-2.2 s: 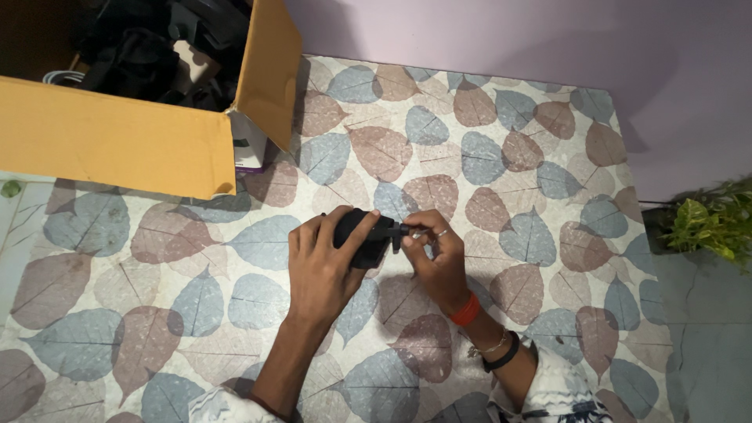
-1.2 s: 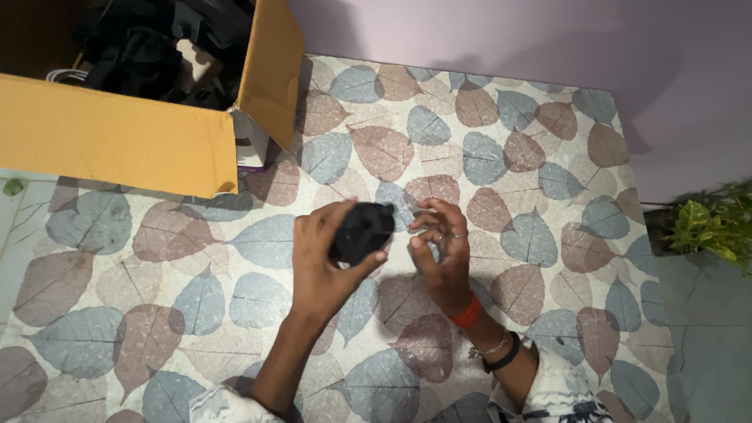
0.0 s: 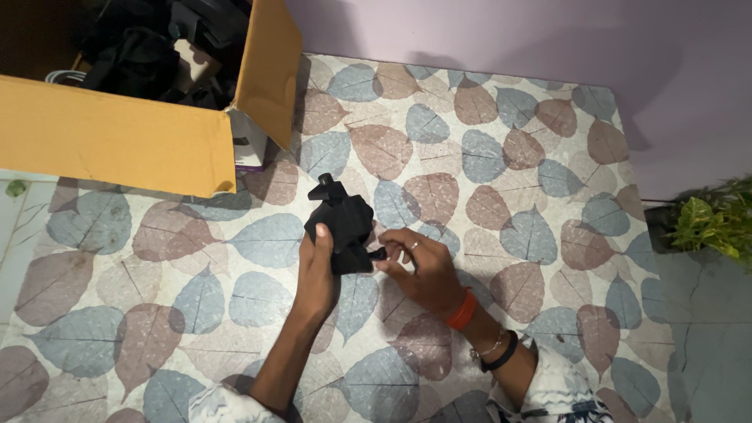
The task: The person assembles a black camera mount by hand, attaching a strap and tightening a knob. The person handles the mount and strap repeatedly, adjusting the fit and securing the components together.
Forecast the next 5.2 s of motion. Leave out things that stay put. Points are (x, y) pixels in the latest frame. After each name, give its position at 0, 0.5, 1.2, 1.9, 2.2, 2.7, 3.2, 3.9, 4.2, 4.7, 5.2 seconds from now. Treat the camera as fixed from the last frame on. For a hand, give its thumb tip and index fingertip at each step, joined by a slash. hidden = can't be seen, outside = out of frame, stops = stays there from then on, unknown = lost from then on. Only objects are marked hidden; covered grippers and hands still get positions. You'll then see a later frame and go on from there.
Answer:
black camera mount with strap: (344, 229) (341, 231) (348, 236) (351, 246) (351, 246) (349, 243) (347, 234) (349, 241) stops
left hand: (319, 226)/(345, 215) (300, 209)/(362, 217) (323, 227)/(346, 215) (322, 215)/(361, 231) (326, 212)/(362, 231) (324, 213)/(356, 219) (323, 219)/(351, 209) (318, 217)/(363, 221) (315, 215)/(359, 219) (312, 212)/(355, 218) (317, 212)/(361, 220)
right hand: (379, 260)/(385, 241) (376, 278)/(387, 241) (381, 273)/(381, 258) (383, 278)/(373, 262) (378, 272)/(380, 262) (390, 267)/(385, 257) (388, 261)/(385, 249) (388, 267)/(383, 259) (387, 263)/(381, 252) (378, 273)/(373, 262) (378, 277)/(379, 263)

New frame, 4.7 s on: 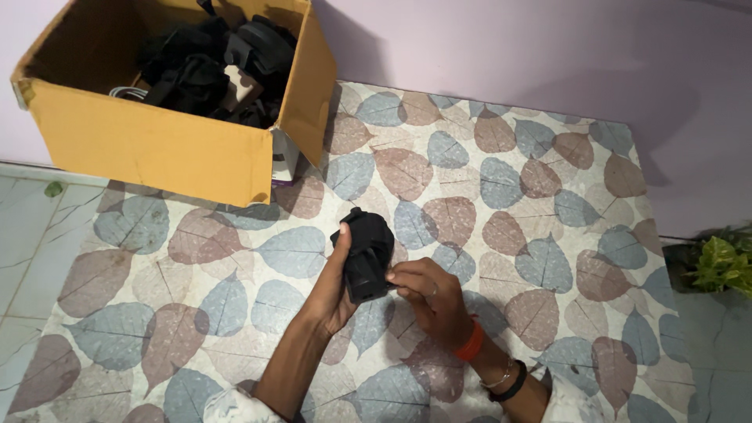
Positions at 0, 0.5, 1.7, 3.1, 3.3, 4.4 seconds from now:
left hand: (339, 228)/(377, 236) (344, 228)/(383, 238) (342, 231)/(378, 237) (348, 230)/(365, 229) stops

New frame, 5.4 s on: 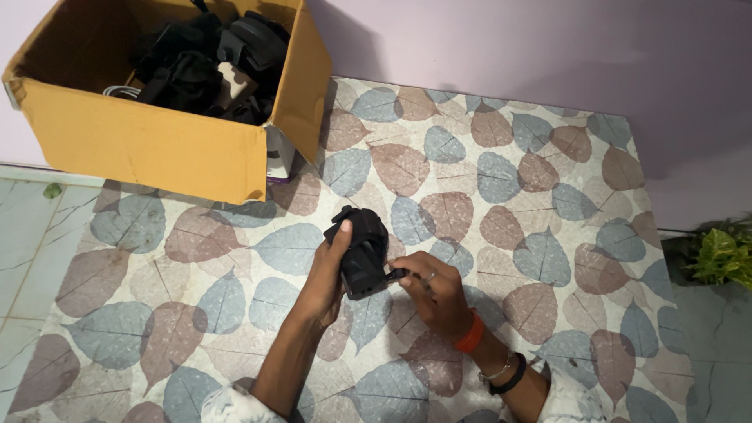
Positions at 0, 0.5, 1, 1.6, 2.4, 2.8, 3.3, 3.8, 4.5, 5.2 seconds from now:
right hand: (403, 274)/(395, 263) (399, 280)/(396, 264) (397, 276)/(400, 268) (394, 281)/(398, 271) (398, 280)/(398, 259) (395, 279)/(401, 262) (393, 285)/(397, 268) (397, 290)/(397, 271) (397, 286)/(400, 276) (389, 292)/(399, 283)

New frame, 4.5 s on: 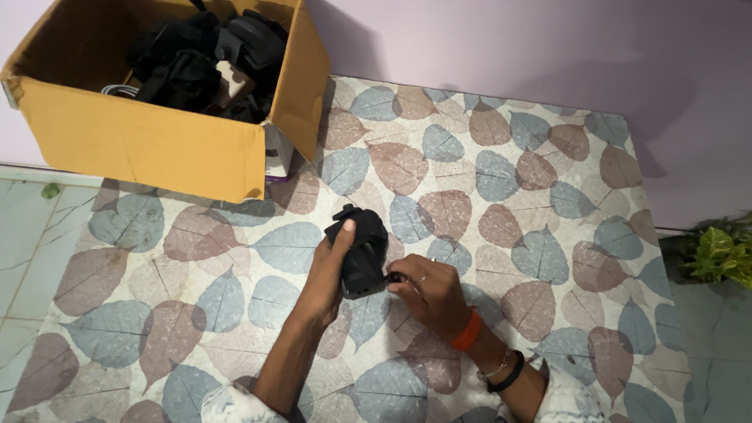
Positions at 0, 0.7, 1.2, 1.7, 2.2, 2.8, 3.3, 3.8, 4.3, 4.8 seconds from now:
black camera mount with strap: (363, 251) (365, 254) (369, 256) (364, 252) (364, 252) (366, 251) (363, 249) (360, 247) (366, 242) (390, 238)
left hand: (347, 223)/(367, 228) (352, 228)/(369, 230) (359, 231)/(371, 234) (349, 227)/(364, 229) (348, 226)/(366, 228) (353, 229)/(367, 227) (362, 240)/(364, 224) (372, 263)/(357, 221) (383, 260)/(351, 215) (383, 259)/(363, 222)
right hand: (396, 284)/(400, 274) (388, 290)/(399, 281) (397, 278)/(397, 278) (395, 290)/(397, 281) (382, 284)/(394, 276) (396, 281)/(400, 283) (389, 282)/(400, 285) (399, 269)/(397, 268) (371, 274)/(385, 230) (400, 254)/(403, 210)

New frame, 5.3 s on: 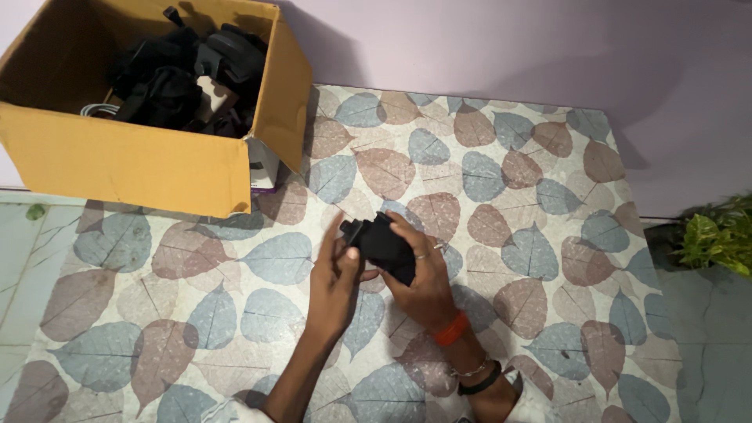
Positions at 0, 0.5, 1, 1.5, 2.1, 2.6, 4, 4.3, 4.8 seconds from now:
black camera mount with strap: (382, 247) (380, 243) (373, 248) (382, 248) (390, 248) (381, 241) (370, 256) stops
left hand: (356, 247)/(343, 213) (370, 254)/(378, 256) (352, 244)/(367, 249) (359, 253)/(372, 257) (380, 265)/(381, 268) (369, 257)/(369, 248) (376, 258)/(366, 238) (376, 260)/(363, 239) (378, 264)/(366, 243)
right hand: (378, 267)/(392, 223) (382, 262)/(376, 239) (376, 271)/(383, 248) (389, 270)/(396, 246) (416, 254)/(413, 229) (386, 261)/(396, 226) (365, 290)/(398, 241) (363, 287)/(396, 230) (375, 285)/(392, 230)

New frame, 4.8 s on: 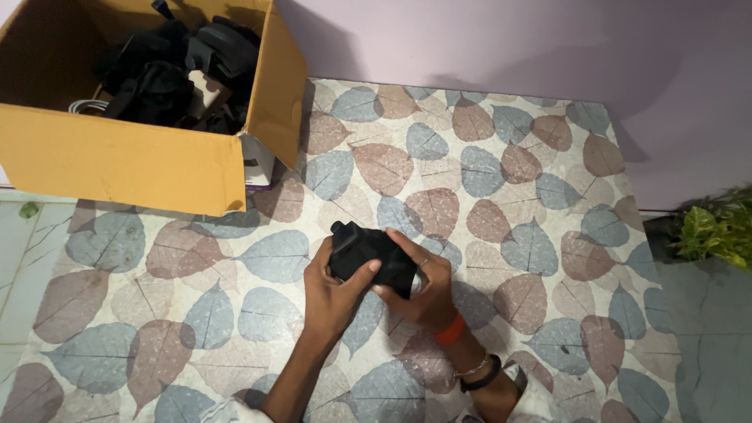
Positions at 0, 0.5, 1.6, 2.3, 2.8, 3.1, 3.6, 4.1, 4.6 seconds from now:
left hand: (377, 263)/(364, 242) (373, 258)/(363, 235) (384, 269)/(343, 207) (378, 268)/(368, 226) (379, 276)/(382, 237) (375, 272)/(375, 236) (379, 277)/(377, 246) (374, 279)/(377, 249) (369, 276)/(373, 244)
right hand: (374, 285)/(391, 229) (373, 286)/(391, 226) (394, 271)/(403, 228) (381, 261)/(394, 233) (397, 252)/(399, 247) (397, 260)/(398, 241) (401, 250)/(401, 242) stops

